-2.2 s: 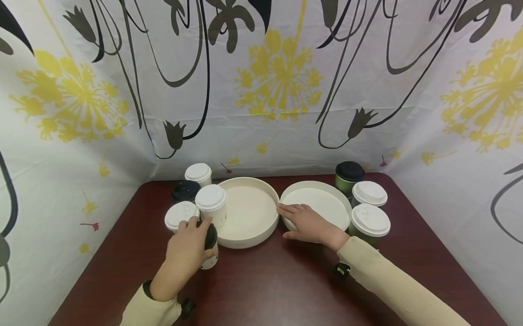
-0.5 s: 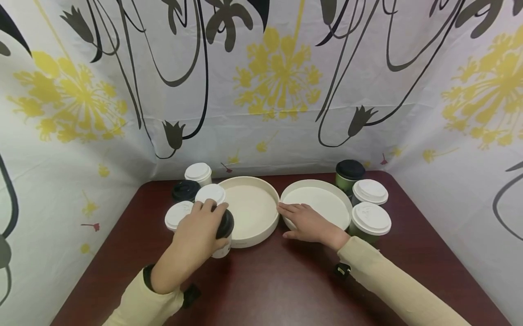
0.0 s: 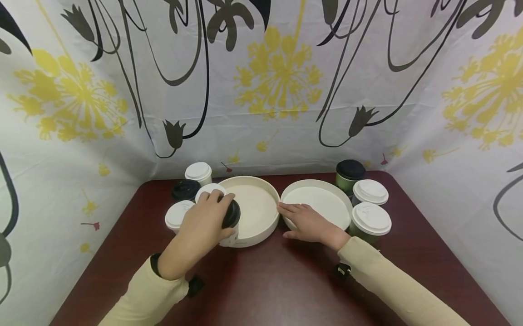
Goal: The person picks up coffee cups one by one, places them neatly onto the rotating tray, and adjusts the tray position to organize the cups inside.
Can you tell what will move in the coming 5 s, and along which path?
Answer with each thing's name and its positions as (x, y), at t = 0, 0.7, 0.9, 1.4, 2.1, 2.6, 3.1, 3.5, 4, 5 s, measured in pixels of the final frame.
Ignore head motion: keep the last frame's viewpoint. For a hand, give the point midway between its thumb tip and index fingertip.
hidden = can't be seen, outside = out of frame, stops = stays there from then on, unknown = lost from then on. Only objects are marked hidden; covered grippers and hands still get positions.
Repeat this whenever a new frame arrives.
white paper cup with black lid: (228, 222) (234, 214) (234, 212) (236, 213) (238, 217) stops
left hand: (239, 213) (244, 205) (245, 205) (248, 205) (249, 209) (249, 212) stops

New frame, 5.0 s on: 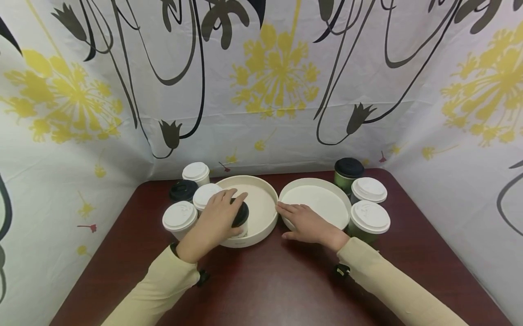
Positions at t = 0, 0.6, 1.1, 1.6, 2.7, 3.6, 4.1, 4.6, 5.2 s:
white paper cup with black lid: (237, 219) (232, 219) (232, 219) (232, 219) (228, 219) (225, 219) (223, 218) (222, 217) (218, 216)
left hand: (251, 213) (281, 250) (276, 259) (274, 259) (272, 256) (270, 253) (270, 252) (271, 251) (266, 250)

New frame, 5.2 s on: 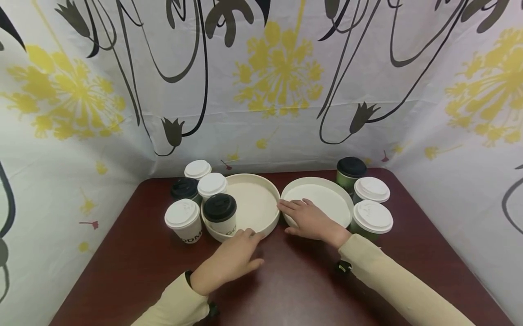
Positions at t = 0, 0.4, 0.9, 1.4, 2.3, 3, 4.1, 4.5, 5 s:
left hand: (268, 249) (269, 250) (274, 249) (269, 248) (269, 249) (264, 251) (202, 200) (197, 206) (196, 209)

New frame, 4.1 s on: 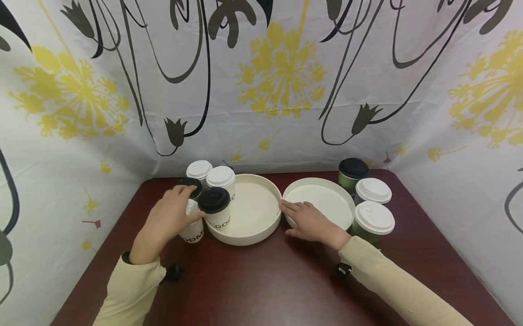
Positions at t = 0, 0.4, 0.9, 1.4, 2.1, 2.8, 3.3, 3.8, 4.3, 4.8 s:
white paper cup with black lid: (216, 208) (216, 208) (216, 208) (216, 208) (216, 208) (216, 208) (217, 206) (219, 205) (220, 199) (220, 191)
white paper cup with white lid: (188, 221) (188, 220) (188, 221) (186, 221) (182, 221) (185, 218) (192, 216) (199, 215) (206, 215) (213, 214)
left hand: (204, 200) (198, 206) (198, 209) (196, 209) (190, 208) (192, 205) (198, 201) (206, 201) (213, 202) (221, 202)

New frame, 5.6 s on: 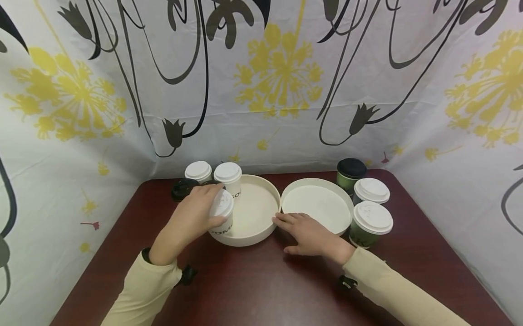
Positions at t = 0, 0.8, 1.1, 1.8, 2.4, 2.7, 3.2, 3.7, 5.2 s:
white paper cup with black lid: (218, 188) (211, 190) (211, 190) (211, 190) (211, 190) (211, 190) (211, 190) (211, 190) (210, 195)
white paper cup with white lid: (220, 212) (225, 214) stops
left hand: (229, 201) (234, 203) (235, 205) (238, 208) (239, 210) (239, 210) (241, 211) (271, 245) (266, 251)

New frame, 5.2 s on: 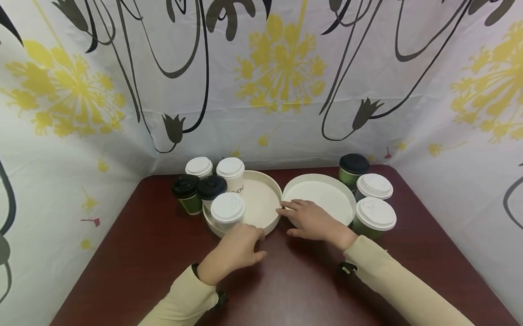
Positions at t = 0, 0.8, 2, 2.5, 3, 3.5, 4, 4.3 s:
white paper cup with black lid: (212, 192) (213, 188) (213, 184) (216, 182) (218, 180) (221, 180) stops
white paper cup with white lid: (229, 212) (225, 212) (221, 211) (219, 209) (217, 207) (215, 205) stops
white paper cup with white lid: (231, 176) (234, 175) (238, 174) (241, 174) (245, 174) (248, 173) stops
left hand: (268, 248) (267, 250) (264, 257) (255, 262) (249, 260) (243, 259) (239, 257) (239, 257)

